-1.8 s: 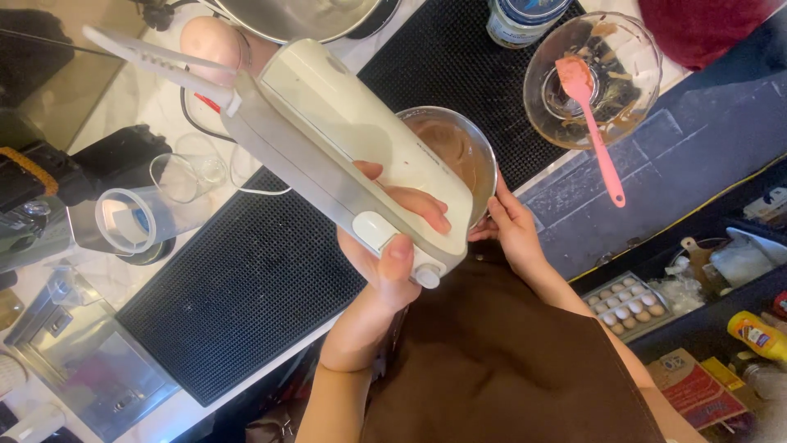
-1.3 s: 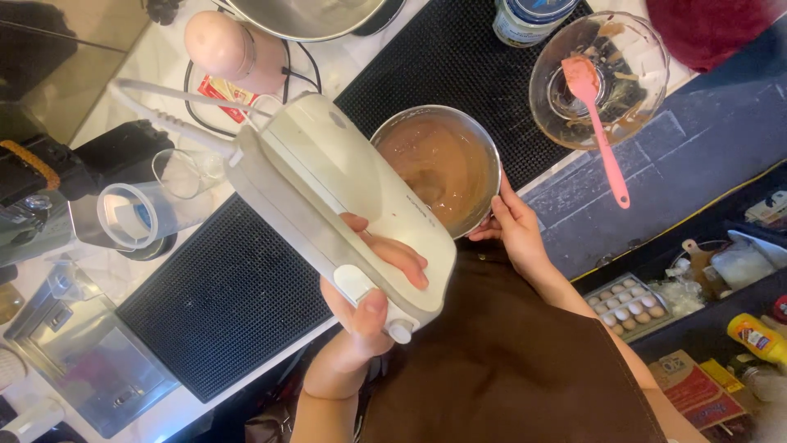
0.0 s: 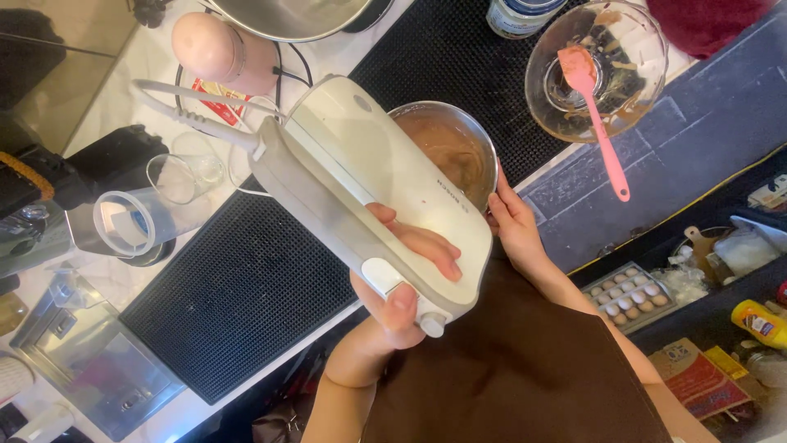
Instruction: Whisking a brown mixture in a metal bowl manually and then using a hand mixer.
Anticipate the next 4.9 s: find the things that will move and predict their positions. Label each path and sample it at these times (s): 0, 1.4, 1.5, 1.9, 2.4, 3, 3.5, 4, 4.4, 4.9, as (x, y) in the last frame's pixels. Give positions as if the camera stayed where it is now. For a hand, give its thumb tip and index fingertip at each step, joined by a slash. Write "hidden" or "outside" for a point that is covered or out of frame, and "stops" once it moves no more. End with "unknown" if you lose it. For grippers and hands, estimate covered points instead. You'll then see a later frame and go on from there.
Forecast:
white electric hand mixer: (369, 201) (302, 188) (311, 203) (331, 178) (320, 185) (317, 187) (353, 187) (309, 173) (340, 202) (351, 163)
left hand: (409, 284)/(398, 213) (338, 250)/(321, 189) (336, 263)/(326, 202) (370, 254)/(355, 179) (343, 249)/(337, 181) (342, 251)/(332, 181) (376, 258)/(373, 182) (295, 264)/(325, 165) (311, 266)/(322, 169) (365, 247)/(332, 143)

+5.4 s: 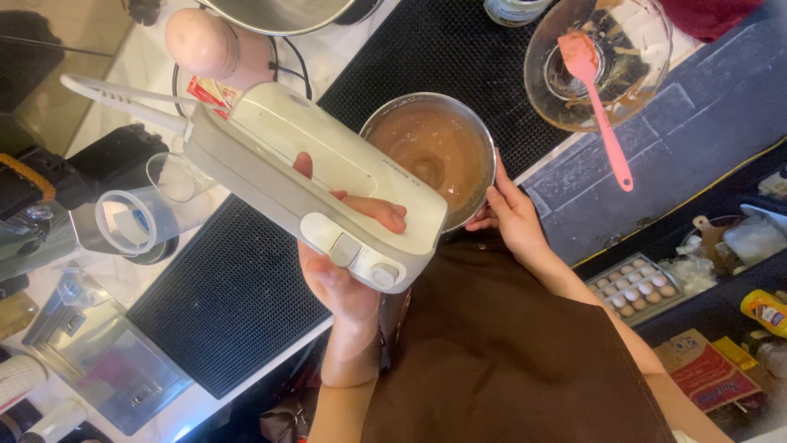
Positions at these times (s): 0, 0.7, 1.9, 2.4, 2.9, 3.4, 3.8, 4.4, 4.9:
white electric hand mixer: (317, 185) (347, 163) (308, 188) (316, 184) (294, 197) (177, 305) (200, 294) (254, 227) (249, 229)
left hand: (318, 267)/(310, 162) (344, 239)/(329, 135) (285, 245)/(292, 157) (305, 235)/(303, 155) (266, 261)/(284, 162) (152, 326)/(197, 216) (142, 291)/(186, 237) (208, 241)/(223, 212) (202, 240)/(219, 219)
right hand: (491, 188)/(495, 152) (490, 189)/(494, 153) (492, 187)/(497, 151) (490, 188)/(496, 151) (491, 182)/(497, 145) (518, 177)/(522, 138) (413, 310)/(411, 304) (373, 306)/(367, 294) (355, 246)/(357, 234)

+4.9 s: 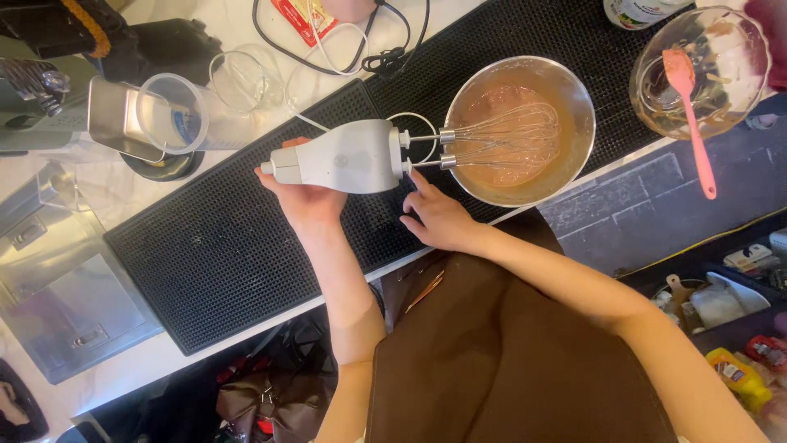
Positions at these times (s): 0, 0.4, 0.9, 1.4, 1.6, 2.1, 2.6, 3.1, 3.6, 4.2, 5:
white electric hand mixer: (344, 158) (347, 150) (360, 137) (340, 132) (334, 128) (350, 133) (364, 144) (374, 142) (360, 128) (365, 129) (373, 138)
left hand: (251, 166)/(286, 147) (256, 151)/(279, 140) (277, 131)/(300, 124) (277, 119)/(296, 102) (277, 115)/(301, 96) (280, 136)/(315, 112) (247, 246)/(244, 214) (451, 187)/(441, 104) (393, 173)/(404, 88) (396, 173)/(393, 77) (415, 185)/(415, 108)
right hand: (405, 223)/(410, 211) (378, 264)/(379, 251) (371, 255)/(360, 232) (396, 254)/(389, 238) (421, 251)/(414, 233) (429, 249)/(422, 232) (583, 240)/(587, 222) (634, 214)/(643, 196) (494, 249)/(501, 234) (324, 295)/(322, 287) (435, 284)/(417, 259)

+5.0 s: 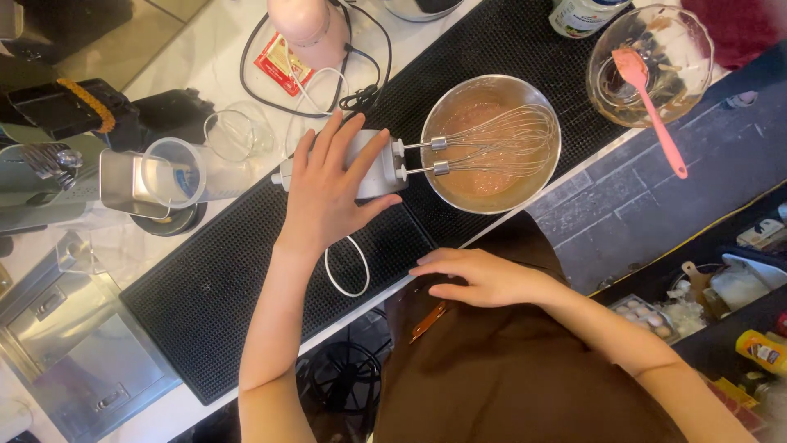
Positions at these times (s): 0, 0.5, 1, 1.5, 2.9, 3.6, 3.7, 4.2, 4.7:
white electric hand mixer: (350, 166) (343, 170) (344, 170) (514, 119) stops
glass jar of white powder: (584, 15) (584, 15) (584, 15) (584, 15) outside outside outside outside outside
blue jar lid with cream underside: outside outside outside outside outside (501, 1) (512, 42) outside outside
left hand: (396, 203)/(383, 133) (373, 204)/(367, 142) (384, 211)/(369, 143) (417, 214)/(408, 149) (595, 35)/outside (505, 2)/(461, 10) (481, 45)/(449, 53) outside (602, 8)/(604, 8)
right hand: (433, 295)/(412, 274) (461, 274)/(441, 251) (461, 277)/(440, 256) (509, 302)/(483, 275) (587, 54)/outside (573, 46)/outside (574, 41)/outside (608, 21)/outside (612, 25)/outside

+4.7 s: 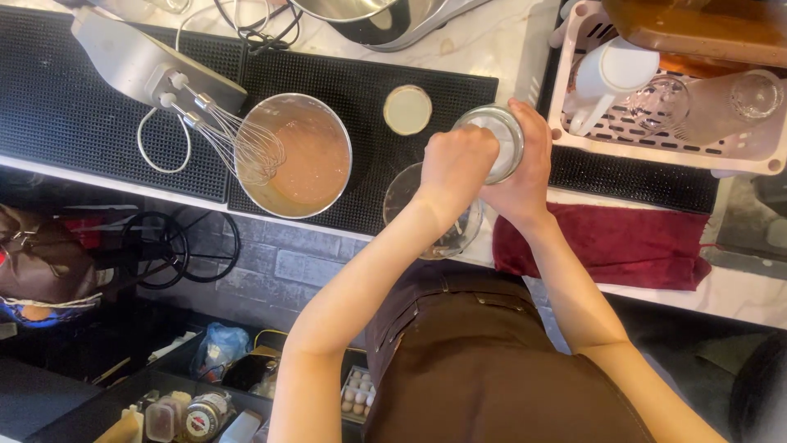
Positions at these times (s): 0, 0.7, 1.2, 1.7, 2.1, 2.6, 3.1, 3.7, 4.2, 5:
glass jar of white powder: (492, 143) (497, 143) (497, 143) (507, 145) (506, 149) (500, 148) (508, 130) (499, 137) stops
small white plastic spoon: hidden hidden hidden hidden hidden (492, 149) (490, 142) (469, 159) (360, 227) (312, 217)
left hand: (473, 151)/(474, 152) (476, 158)/(479, 160) (482, 153)/(485, 155) (485, 162)/(488, 152) (489, 168)/(490, 160) (482, 162)/(479, 160) (463, 160)/(465, 155) (447, 177)/(447, 170) (340, 245)/(341, 239) (291, 226)/(295, 221)
right hand: (459, 166)/(517, 108) (463, 162)/(526, 110) (465, 162)/(523, 113) (477, 158)/(535, 114) (479, 164)/(539, 117) (468, 170)/(532, 113) (477, 158)/(532, 101) (480, 167)/(555, 96) (395, 222)/(387, 192) (328, 217)/(330, 195)

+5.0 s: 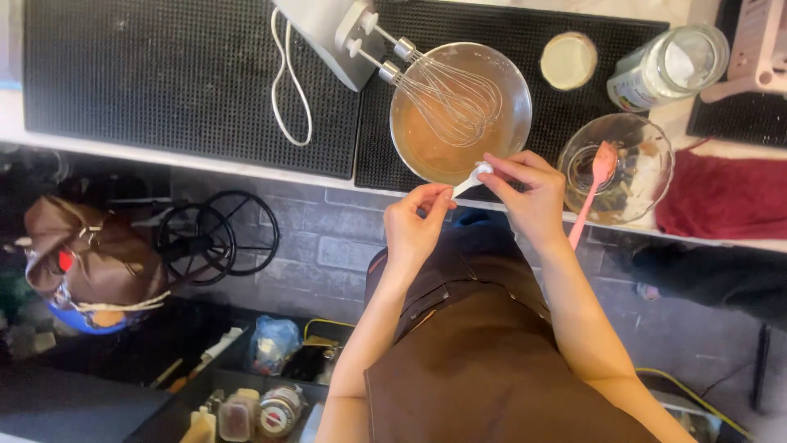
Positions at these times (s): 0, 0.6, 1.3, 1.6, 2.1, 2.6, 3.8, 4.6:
right hand: (483, 179)/(488, 154) (480, 180)/(485, 159) (480, 172)/(483, 158) (480, 170)/(482, 158) (480, 165)/(482, 158) (480, 158)/(481, 150) (502, 126)/(499, 121) (507, 119)/(505, 106)

